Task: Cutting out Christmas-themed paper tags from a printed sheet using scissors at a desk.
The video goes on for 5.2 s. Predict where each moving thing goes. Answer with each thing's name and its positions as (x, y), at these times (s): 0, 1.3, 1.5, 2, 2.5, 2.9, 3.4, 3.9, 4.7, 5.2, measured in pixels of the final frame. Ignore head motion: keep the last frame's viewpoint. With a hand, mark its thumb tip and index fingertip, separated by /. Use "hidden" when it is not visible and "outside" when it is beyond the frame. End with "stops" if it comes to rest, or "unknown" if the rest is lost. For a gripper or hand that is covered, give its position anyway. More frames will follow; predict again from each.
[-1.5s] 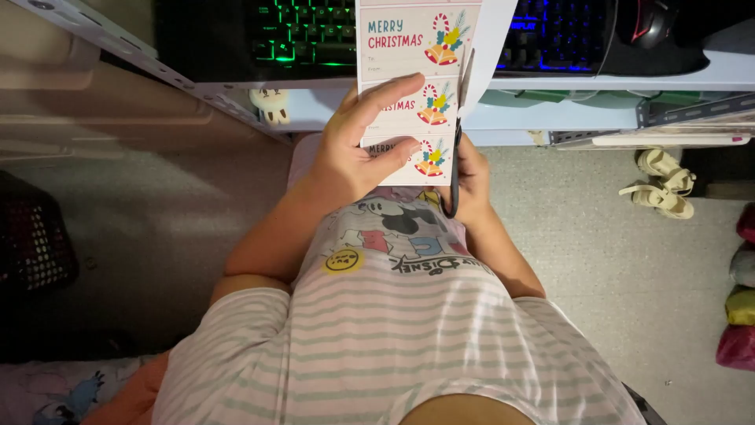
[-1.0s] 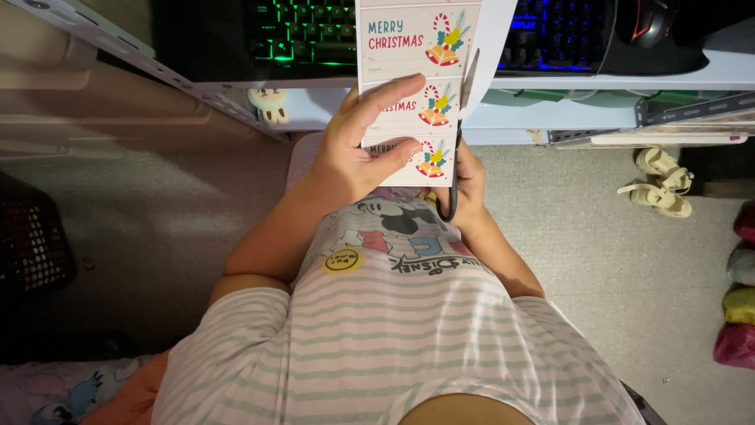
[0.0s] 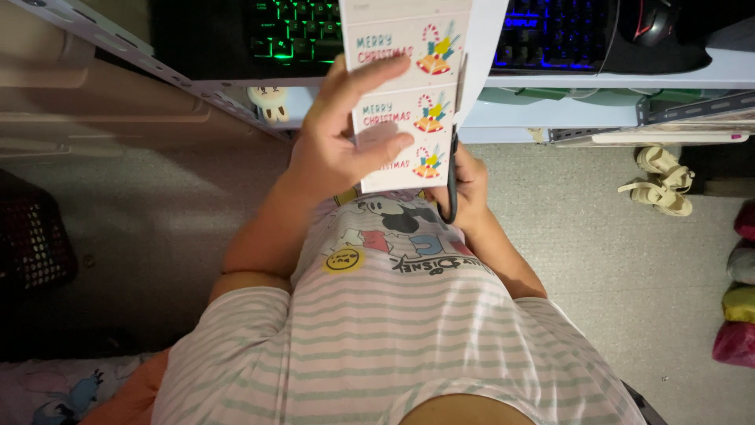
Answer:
black-handled scissors: (454, 142) (459, 138) (459, 138) (459, 138) (461, 135) (461, 135) (463, 132) (468, 127) (453, 135) (465, 127)
sheet of Christmas tags: (405, 87) (414, 95) (414, 95) (416, 98) (420, 101) (418, 101) (420, 102) (423, 104) (400, 114) (414, 126)
left hand: (406, 134)/(398, 64) (410, 133)/(410, 73) (411, 133)/(412, 74) (412, 136)/(412, 77) (412, 140)/(415, 83) (411, 141)/(413, 83) (412, 142)/(414, 86) (414, 147)/(419, 89) (411, 134)/(404, 62) (418, 130)/(420, 68)
right hand: (424, 181)/(430, 134) (422, 173)/(431, 127) stops

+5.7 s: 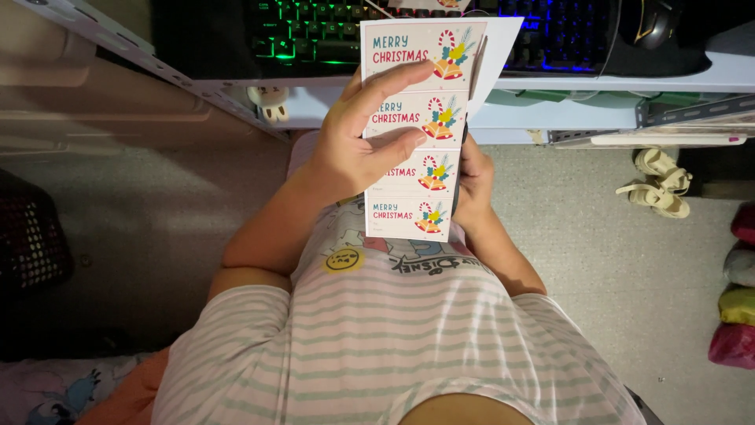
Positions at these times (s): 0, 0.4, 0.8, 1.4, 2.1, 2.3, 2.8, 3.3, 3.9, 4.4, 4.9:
black-handled scissors: (465, 130) (470, 123) (469, 122) (469, 123) (471, 121) (469, 122) (468, 121) (467, 120) (470, 108) (496, 82) (523, 55)
sheet of Christmas tags: (415, 128) (416, 132) (416, 132) (417, 132) (418, 138) (416, 138) (415, 137) (414, 138) (412, 134) (380, 114) (413, 122)
left hand: (419, 133)/(423, 71) (417, 139)/(424, 77) (419, 140)/(426, 78) (417, 139)/(425, 78) (419, 145)/(428, 84) (420, 144)/(423, 86) (416, 145)/(423, 86) (415, 145)/(420, 84) (413, 142)/(417, 81) (378, 117)/(361, 50) (413, 128)/(412, 13)
right hand: (425, 167)/(436, 124) (430, 161)/(516, 101) (426, 167)/(456, 119) (429, 167)/(448, 133) (428, 168)/(452, 132) (426, 167)/(451, 132) (425, 166)/(449, 132) (427, 163)/(449, 134) (435, 157)/(453, 119) outside/(646, 8) (478, 87)/(508, 45)

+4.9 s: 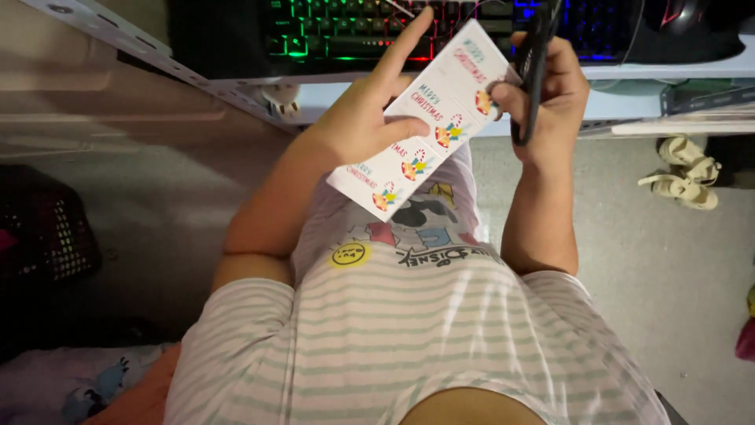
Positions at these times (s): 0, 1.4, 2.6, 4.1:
black-handled scissors: (537, 53) (464, 163) (458, 153) (456, 147)
sheet of Christmas tags: (425, 123) (522, 83) (531, 63) (521, 59)
left hand: (425, 129)/(423, 15) (444, 113)/(435, 54) (445, 114)/(430, 47) (441, 110)/(424, 44)
right hand: (490, 87)/(521, 44) (446, 216)/(435, 154) (440, 204)/(432, 147) (442, 197)/(430, 158)

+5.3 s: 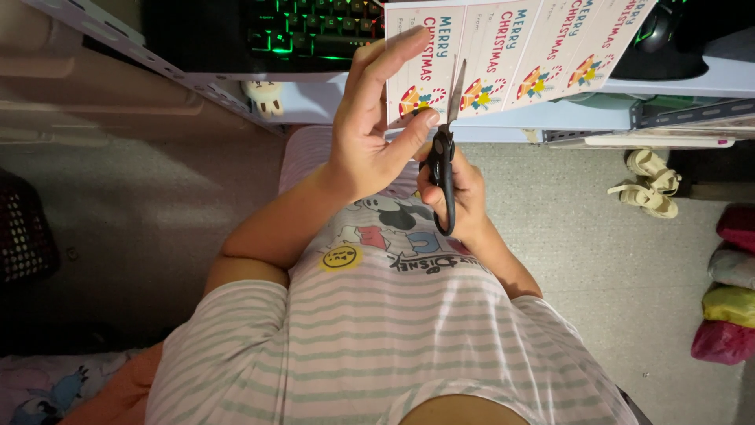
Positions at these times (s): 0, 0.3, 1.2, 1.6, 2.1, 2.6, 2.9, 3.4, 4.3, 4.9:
sheet of Christmas tags: (513, 56) (515, 57) (512, 57) (515, 59) (518, 70) (518, 68) (517, 68) (518, 67) (498, 58) (504, 67)
left hand: (430, 107)/(416, 39) (431, 108)/(417, 39) (430, 108)/(416, 42) (430, 109)/(414, 42) (433, 116)/(420, 52) (431, 118)/(418, 53) (431, 118)/(418, 53) (430, 117)/(419, 54) (426, 112)/(412, 46) (428, 121)/(420, 57)
right hand: (428, 194)/(420, 159) (429, 193)/(420, 160) (424, 190)/(421, 162) (419, 185)/(422, 160) (424, 185)/(418, 155) (421, 182)/(417, 156) (421, 179)/(419, 151) (420, 175)/(420, 151) (415, 176)/(415, 154) (418, 165)/(417, 131)

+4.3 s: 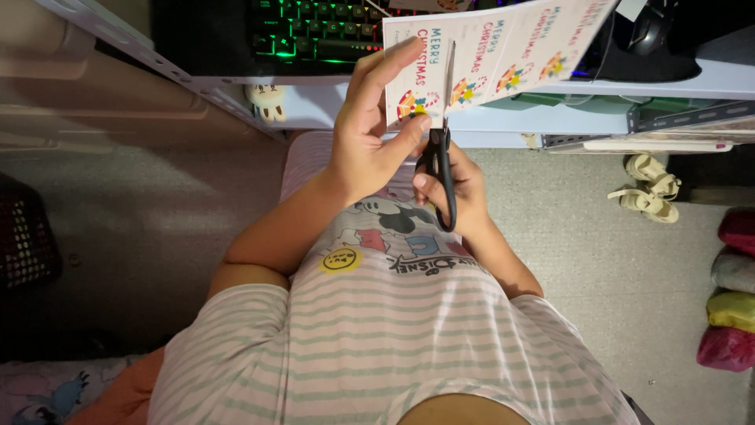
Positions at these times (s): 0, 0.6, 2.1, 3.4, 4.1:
black-handled scissors: (440, 139) (447, 134) (443, 125) (420, 49) (552, 79)
sheet of Christmas tags: (493, 59) (499, 67) (488, 55) outside (451, 9)
single Christmas tag: hidden hidden hidden outside (436, 96)
left hand: (425, 113)/(411, 49) (427, 122)/(419, 60) (424, 114)/(416, 54) (363, 28)/outside (407, 127)/(404, 33)
right hand: (415, 177)/(414, 155) (418, 166)/(417, 133) (417, 153)/(414, 127) (403, 84)/(395, 75) (469, 112)/(503, 80)

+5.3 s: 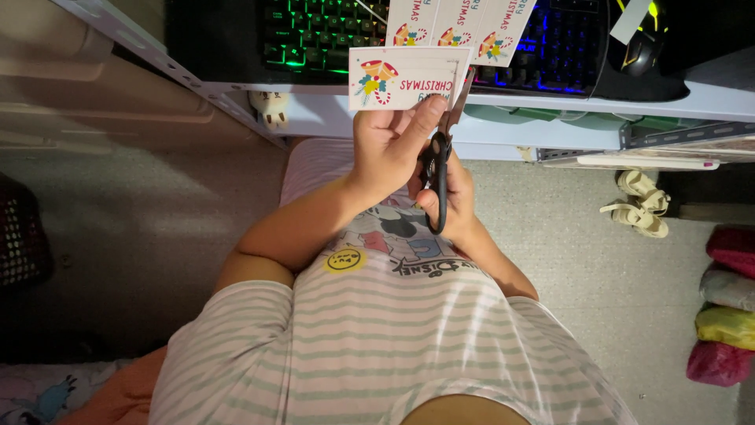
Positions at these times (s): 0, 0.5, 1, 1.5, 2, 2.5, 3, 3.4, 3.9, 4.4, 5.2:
right hand: (422, 197)/(414, 143) (423, 198)/(419, 139) (423, 199)/(417, 143) (424, 196)/(417, 141) (426, 195)/(418, 141) (425, 193)/(414, 151) (425, 191)/(416, 145) (425, 191)/(420, 142) (423, 189)/(415, 153) (416, 186)/(415, 159) (419, 176)/(415, 152)

